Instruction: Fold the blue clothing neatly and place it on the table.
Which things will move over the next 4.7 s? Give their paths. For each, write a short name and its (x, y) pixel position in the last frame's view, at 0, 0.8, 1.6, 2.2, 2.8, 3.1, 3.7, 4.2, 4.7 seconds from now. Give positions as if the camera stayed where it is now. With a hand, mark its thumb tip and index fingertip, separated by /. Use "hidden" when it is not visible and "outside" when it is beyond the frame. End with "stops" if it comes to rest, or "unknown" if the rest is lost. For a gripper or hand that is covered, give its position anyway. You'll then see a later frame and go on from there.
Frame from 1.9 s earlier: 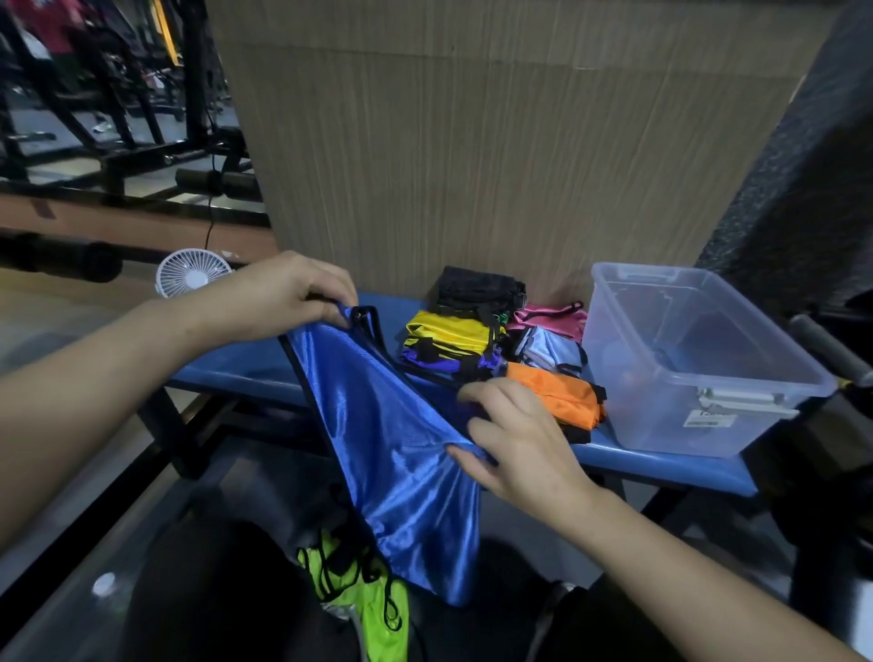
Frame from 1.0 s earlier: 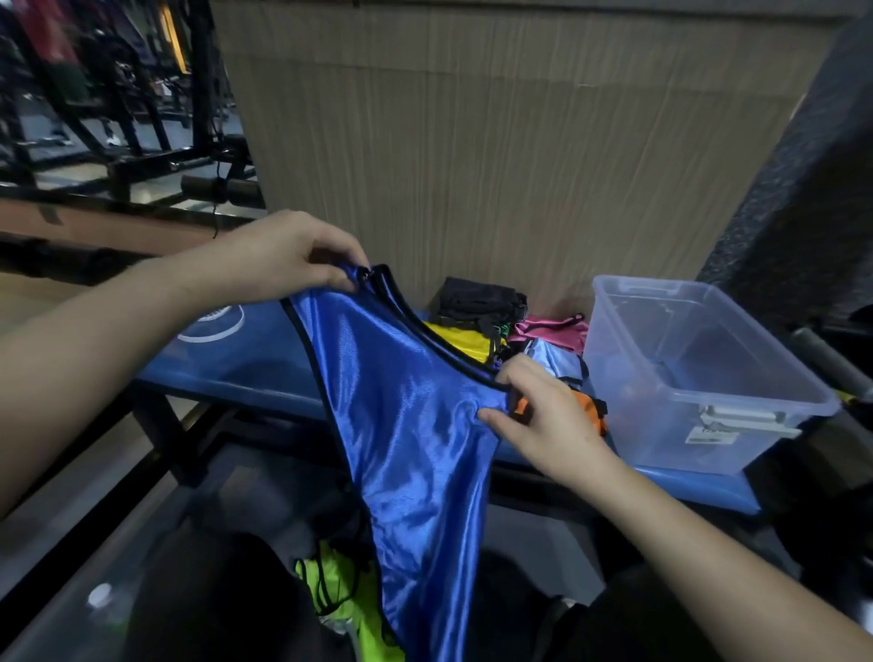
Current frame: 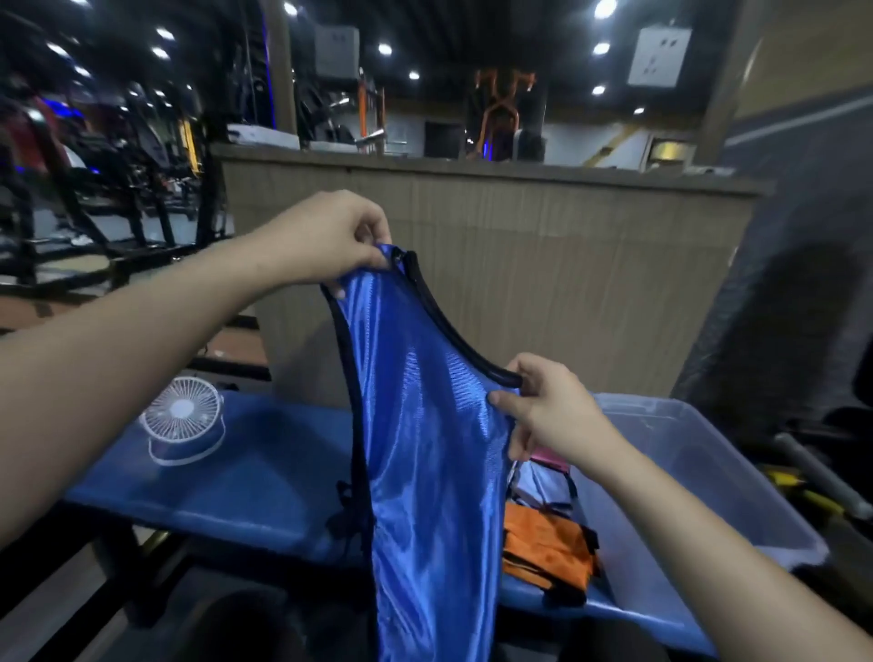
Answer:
shiny blue vest with black trim: (430, 485) (434, 430) (417, 486) (421, 501) (425, 511) (426, 517) (423, 499) (434, 454) (445, 444)
left hand: (390, 263)/(387, 258) (426, 257)/(427, 254) (389, 394)/(391, 390) (379, 601)/(383, 585) (390, 485)/(391, 478) (402, 442)/(392, 425) (394, 435)/(387, 418) (397, 382)/(399, 370) (415, 366)/(418, 359)
right hand: (493, 396)/(509, 394) (479, 344)/(484, 342) (481, 450)/(476, 436) (481, 525)/(472, 516) (474, 463)/(474, 452) (463, 451)/(469, 432) (474, 433)/(475, 426) (498, 385)/(492, 385) (501, 387)/(494, 384)

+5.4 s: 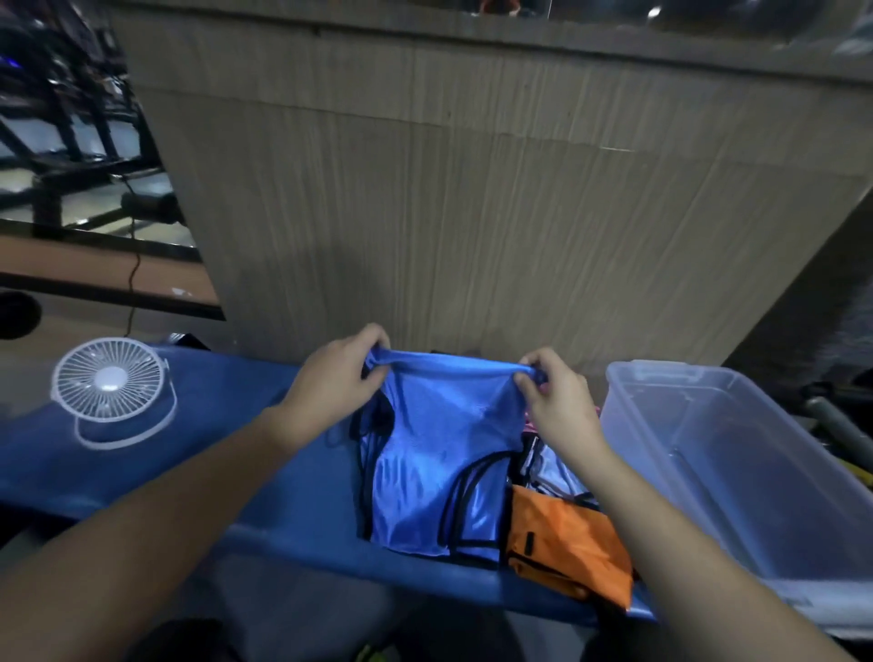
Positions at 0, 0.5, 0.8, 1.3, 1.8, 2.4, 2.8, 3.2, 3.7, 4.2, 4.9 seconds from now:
shiny blue vest with black trim: (443, 450) (313, 458) (266, 442) (267, 442) (262, 466) (263, 468) (268, 479) (283, 475) (251, 466) (269, 463) (266, 459)
left hand: (385, 367)/(380, 357) (233, 361)/(239, 338) (206, 359)/(206, 352) (212, 389)/(219, 383) (197, 520)/(211, 498) (234, 458)/(235, 424) (285, 422)/(285, 397) (297, 449)/(305, 434) (267, 434)/(268, 426) (249, 440)/(262, 418) (224, 441)/(229, 427)
right hand: (520, 377)/(520, 373) (408, 353)/(411, 354) (343, 346)/(344, 347) (342, 393)/(334, 386) (330, 494)/(326, 484) (283, 471)/(305, 434) (322, 464)/(336, 437) (327, 481)/(353, 481) (308, 469)/(318, 471) (312, 420)/(321, 403) (316, 437)/(304, 417)

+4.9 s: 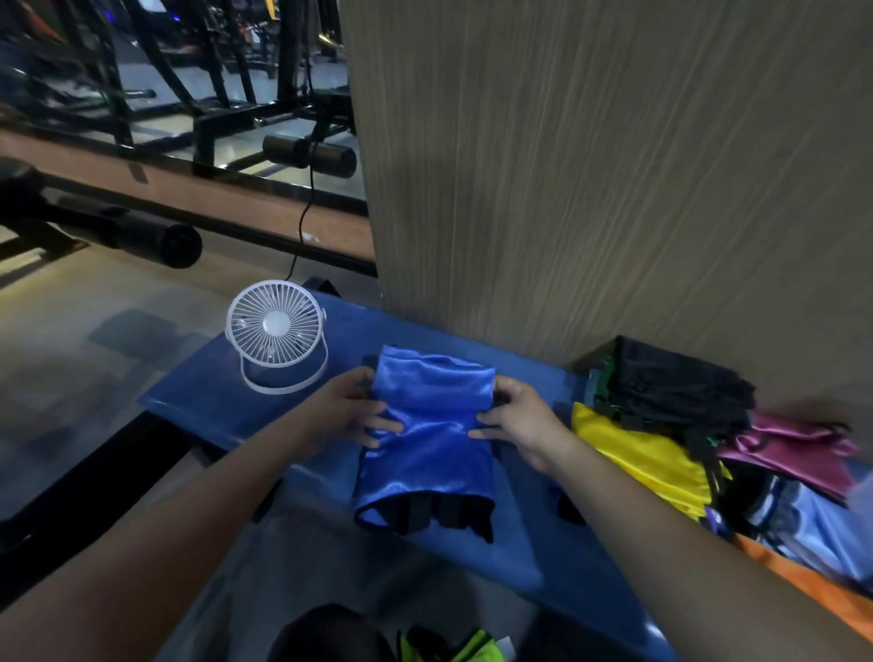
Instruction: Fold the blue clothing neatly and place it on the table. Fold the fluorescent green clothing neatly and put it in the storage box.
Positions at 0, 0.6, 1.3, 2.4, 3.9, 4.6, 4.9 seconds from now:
shiny blue vest with black trim: (430, 440) (428, 472) (433, 463) (538, 382) (530, 393) stops
fluorescent green vest with black trim: (450, 647) (450, 647) (450, 647) (450, 647) (450, 647) outside outside
left hand: (385, 410)/(389, 395) (347, 460)/(375, 463) (395, 493)/(412, 454) (496, 384)/(514, 365) outside outside outside
right hand: (480, 422)/(467, 397) (509, 461)/(486, 465) (456, 528)/(460, 464) (512, 528)/(524, 469) outside outside outside

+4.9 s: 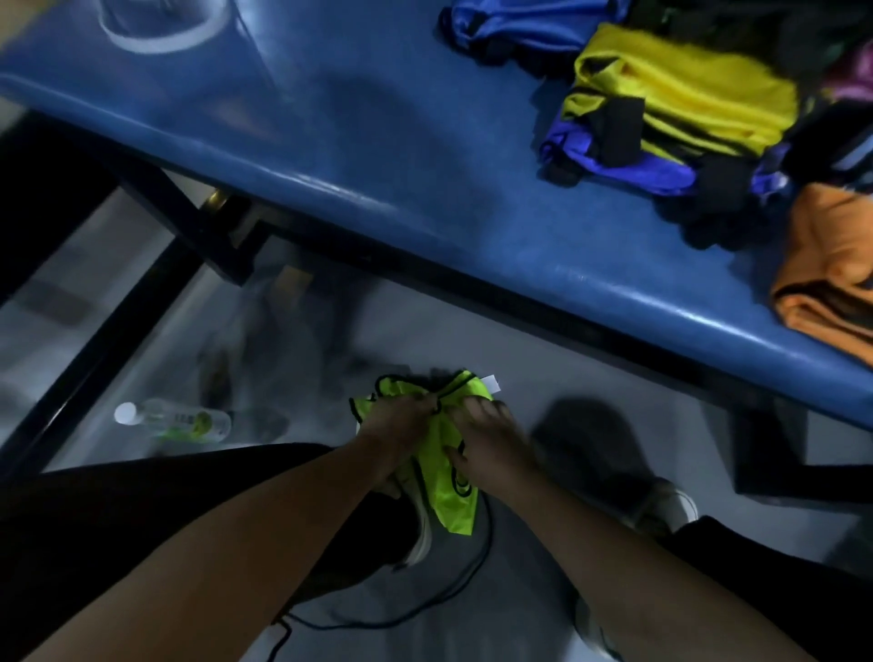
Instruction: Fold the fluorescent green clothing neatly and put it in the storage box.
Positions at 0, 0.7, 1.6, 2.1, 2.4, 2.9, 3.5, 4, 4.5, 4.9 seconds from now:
fluorescent green vest with black trim: (436, 448) (471, 529) outside outside outside (576, 610) outside (516, 657) outside outside
left hand: (424, 414)/(432, 400) (468, 408)/(468, 379) (501, 338)/(495, 295) (673, 580)/(647, 456) (558, 428)/(589, 422) (346, 381)/(369, 373) (659, 534)/(626, 453) (601, 339)/(569, 338) (575, 303)/(552, 286) (541, 413)/(537, 351)
right hand: (449, 454)/(456, 425) (499, 451)/(504, 444) (638, 479)/(635, 442) (698, 508)/(681, 471) (645, 490)/(651, 458) (753, 491)/(747, 510) (684, 476)/(697, 445) (577, 578)/(642, 418) (638, 517)/(668, 418) (812, 435)/(766, 449)

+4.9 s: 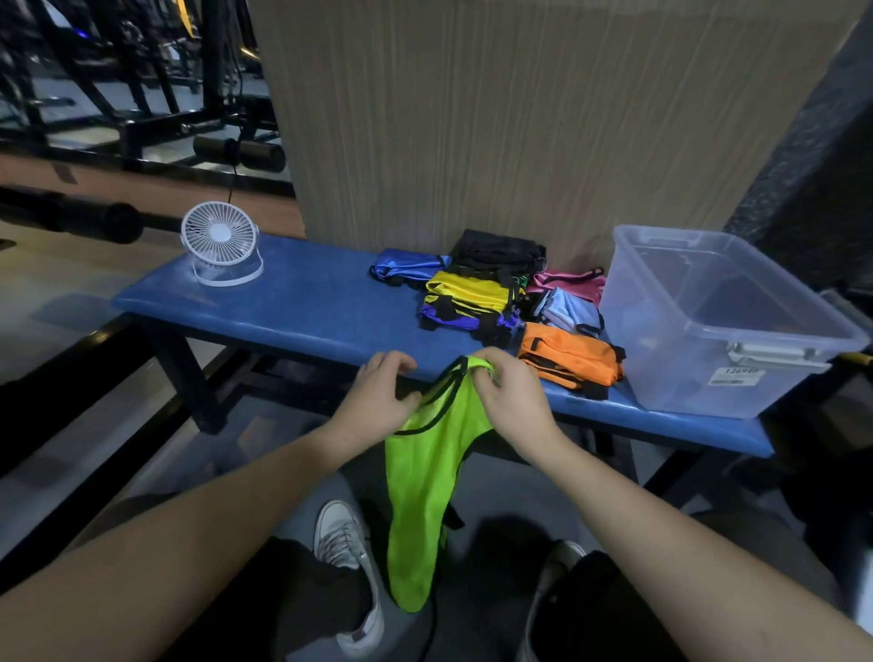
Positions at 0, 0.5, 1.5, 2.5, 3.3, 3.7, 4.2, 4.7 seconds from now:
fluorescent green vest with black trim: (427, 471) (441, 481) (459, 440) (464, 435) (457, 467) (471, 465) (469, 471) (470, 482)
left hand: (416, 397)/(412, 373) (475, 401)/(468, 380) (409, 307)/(406, 307) (447, 297)/(424, 305) (467, 245)/(474, 317) (479, 346)/(477, 341) (486, 379)/(472, 328) (477, 379)/(510, 328)
right hand: (478, 368)/(468, 374) (459, 361)/(459, 369) (524, 277)/(542, 306) (541, 292)/(560, 317) (522, 316)/(526, 335) (518, 322)/(521, 339) (505, 319)/(514, 343) (483, 321)/(484, 330)

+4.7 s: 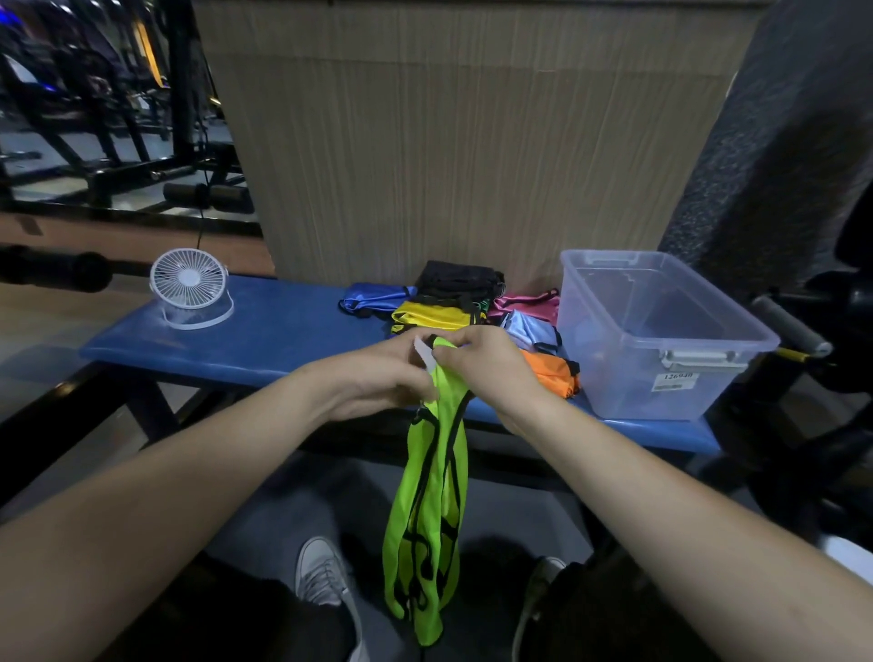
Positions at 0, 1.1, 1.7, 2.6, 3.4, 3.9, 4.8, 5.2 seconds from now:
fluorescent green vest with black trim: (430, 498) (431, 489) (427, 504) (429, 481) (427, 482) (432, 475) (425, 476) (430, 483)
left hand: (430, 401)/(460, 352) (414, 378)/(418, 363) (434, 368)/(446, 350) (432, 376)/(438, 360) (424, 333)/(431, 331) (401, 332)/(395, 323) (398, 330)/(393, 305) (398, 341)/(414, 323)
right hand: (434, 347)/(435, 355) (472, 357)/(472, 373) (444, 367)/(425, 369) (438, 368)/(451, 365) (422, 410)/(435, 401) (443, 443)/(446, 406) (457, 445)/(452, 428) (437, 446)/(426, 361)

